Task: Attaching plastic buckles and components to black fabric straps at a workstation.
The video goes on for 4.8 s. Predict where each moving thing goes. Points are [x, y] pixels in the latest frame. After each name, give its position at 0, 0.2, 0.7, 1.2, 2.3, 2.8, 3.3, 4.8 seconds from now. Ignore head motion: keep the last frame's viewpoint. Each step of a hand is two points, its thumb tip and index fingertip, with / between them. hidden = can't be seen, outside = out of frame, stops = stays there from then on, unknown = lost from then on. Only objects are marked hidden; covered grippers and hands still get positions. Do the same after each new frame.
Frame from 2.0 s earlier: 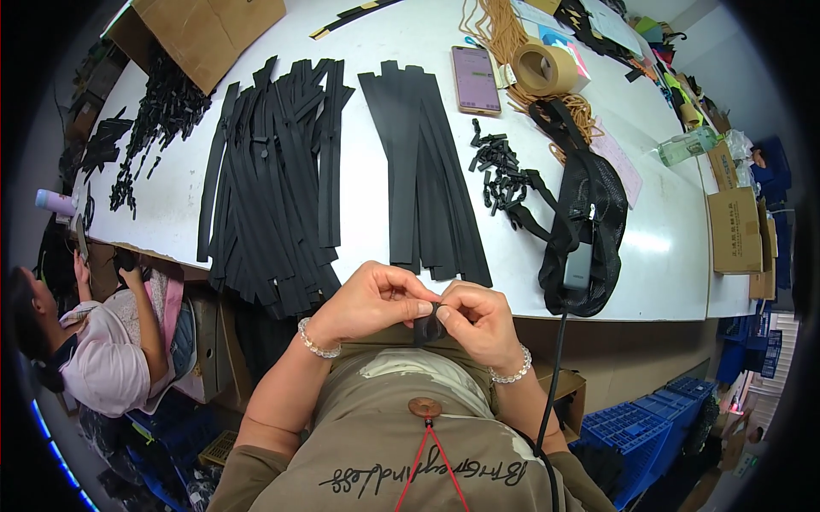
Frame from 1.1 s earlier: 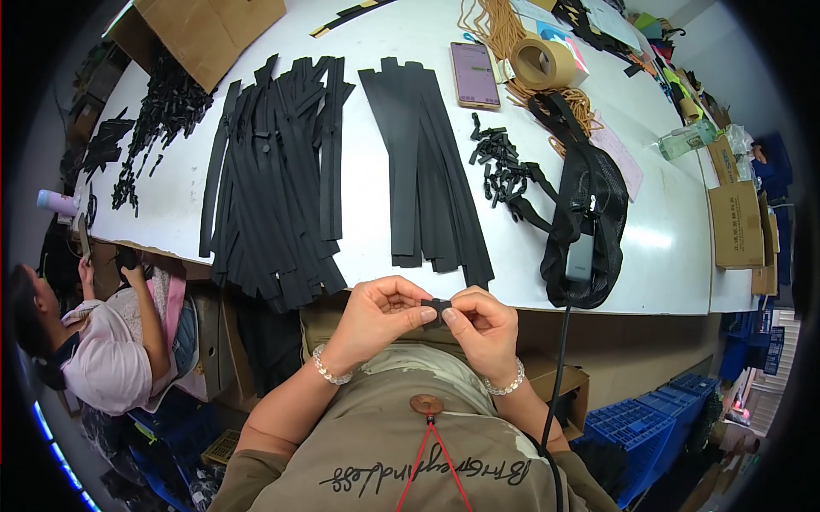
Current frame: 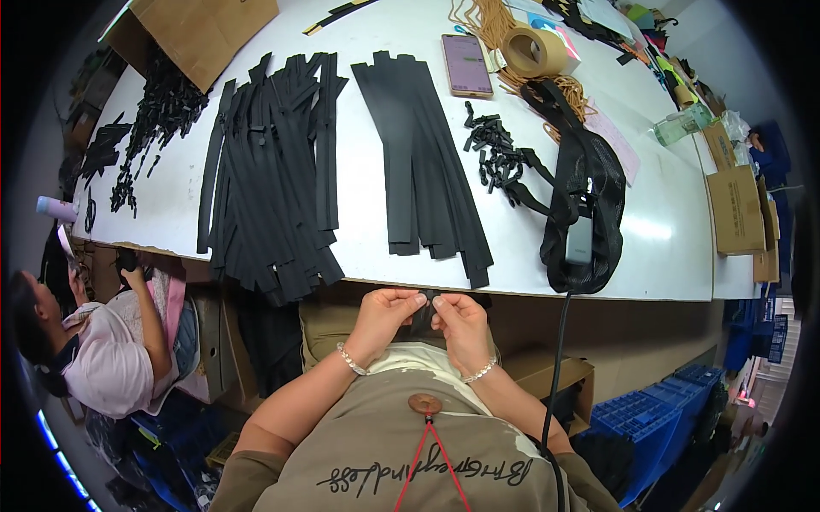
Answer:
left hand: [424, 299]/[424, 299] [424, 297]/[426, 296] [422, 295]/[427, 296] [422, 312]/[420, 304] [432, 316]/[429, 310] [432, 315]/[429, 311] [428, 309]/[430, 297] [414, 297]/[420, 298]

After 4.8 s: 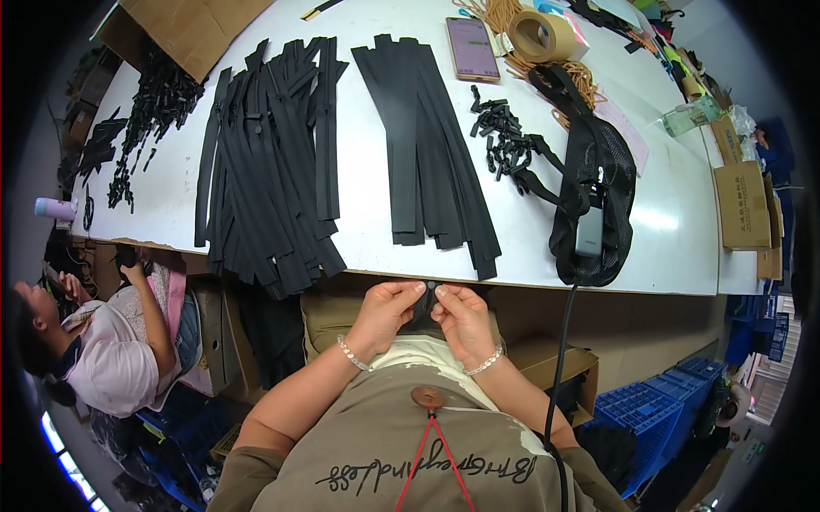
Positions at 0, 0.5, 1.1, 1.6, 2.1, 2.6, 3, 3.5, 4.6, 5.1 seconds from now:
black zipper tape strip: [423, 310] [424, 311] [431, 305] [435, 304] [434, 300] [438, 294] [438, 300] [437, 302] [428, 310] [436, 299]
small black zipper slider: [430, 289] [432, 293] [432, 289] [435, 286] [435, 283] [440, 286] [439, 283] [449, 280] [441, 286] [431, 277]
left hand: [418, 288]/[425, 289] [422, 287]/[430, 289] [425, 305]/[426, 298] [429, 304]/[429, 299] [432, 305]/[433, 297] [435, 302]/[430, 297] [437, 308]/[433, 302] [437, 312]/[435, 306] [430, 315]/[428, 296] [430, 307]/[429, 293]
right hand: [441, 292]/[440, 292] [442, 289]/[444, 290] [443, 303]/[444, 295] [447, 306]/[449, 298] [449, 301]/[451, 295] [445, 304]/[446, 283] [447, 307]/[444, 292] [449, 307]/[450, 295] [444, 316]/[442, 298] [441, 309]/[448, 304]

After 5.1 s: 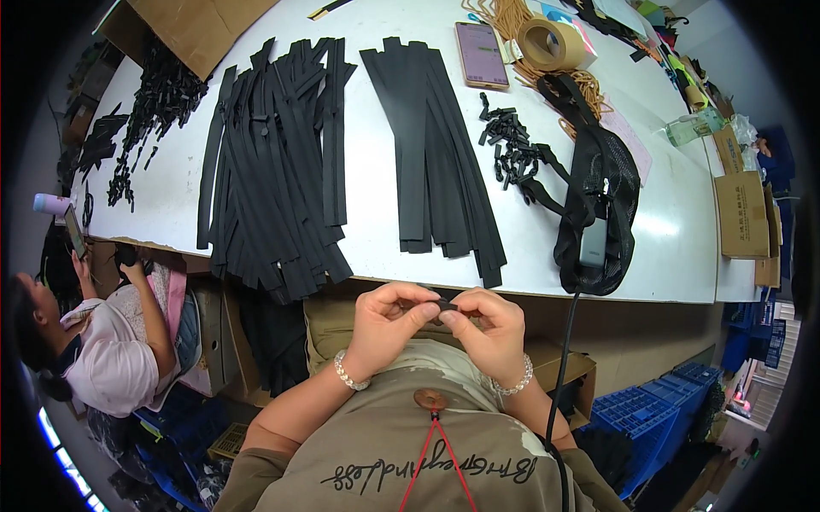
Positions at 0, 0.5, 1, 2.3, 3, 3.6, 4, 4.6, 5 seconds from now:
black zipper tape strip: [442, 307] [434, 305] [440, 309] [434, 311] [433, 322] [435, 311] [437, 314] [439, 331] [426, 316]
left hand: [436, 315]/[436, 302] [422, 290]/[427, 282] [436, 314]/[433, 304] [424, 296]/[430, 286] [430, 309]/[433, 302] [430, 316]/[431, 300] [432, 320]/[435, 303] [437, 330]/[443, 315] [424, 306]/[427, 302]
right hand: [447, 317]/[454, 312] [450, 301]/[451, 303] [452, 315]/[453, 294] [446, 302]/[451, 316] [443, 309]/[445, 321] [448, 312]/[445, 312] [450, 316]/[448, 314] [454, 321]/[453, 318] [445, 305]/[441, 304]

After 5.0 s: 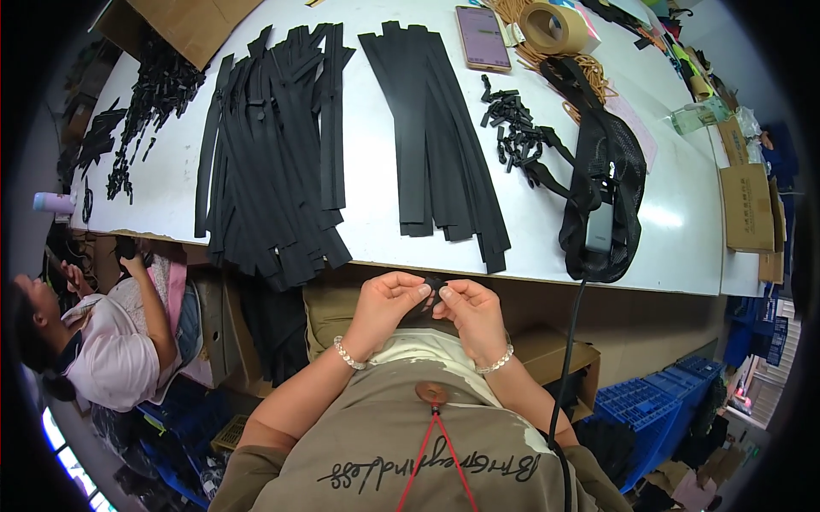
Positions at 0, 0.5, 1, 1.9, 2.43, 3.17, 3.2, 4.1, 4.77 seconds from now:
black zipper tape strip: [427, 302] [428, 303] [427, 304] [440, 300] [437, 290] [436, 294] [436, 294] [436, 286] [443, 305]
left hand: [425, 291]/[428, 287] [425, 286]/[429, 283] [428, 281]/[432, 282] [430, 304]/[429, 297] [430, 295]/[426, 291] [434, 299]/[432, 291] [434, 299]/[432, 290] [431, 292]/[433, 274] [435, 295]/[446, 288]
right hand: [447, 290]/[442, 289] [447, 283]/[444, 285] [447, 283]/[445, 283] [453, 301]/[454, 295] [440, 307]/[447, 295] [446, 296]/[439, 283] [448, 293]/[440, 282] [446, 297]/[450, 285] [448, 303]/[450, 310]

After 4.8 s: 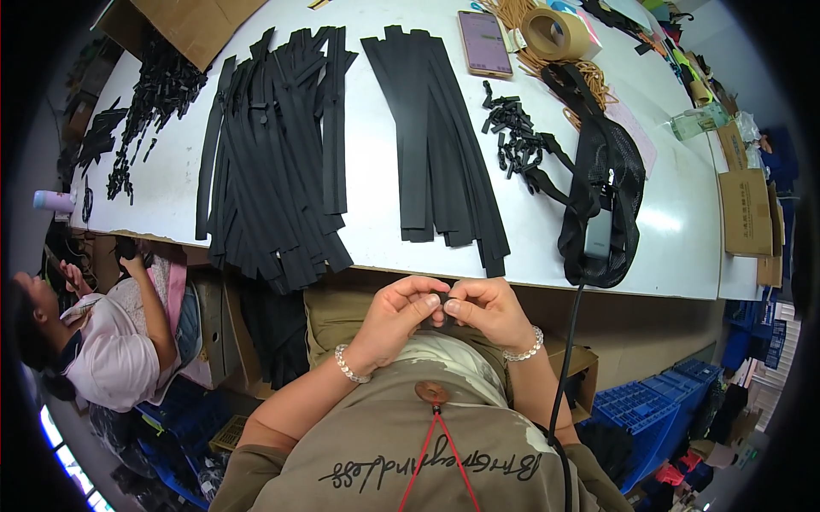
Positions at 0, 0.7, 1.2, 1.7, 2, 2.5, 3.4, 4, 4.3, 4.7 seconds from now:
black zipper tape strip: [443, 310] [436, 307] [436, 320] [435, 324] [437, 325] [436, 322] [440, 317] [434, 302] [439, 326] [437, 321]
left hand: [436, 300]/[447, 293] [423, 282]/[433, 275] [429, 291]/[435, 288] [431, 294]/[437, 295] [432, 297]/[440, 298] [430, 294]/[438, 293] [426, 316]/[425, 309] [432, 309]/[436, 287] [433, 306]/[445, 289] [430, 297]/[443, 283]

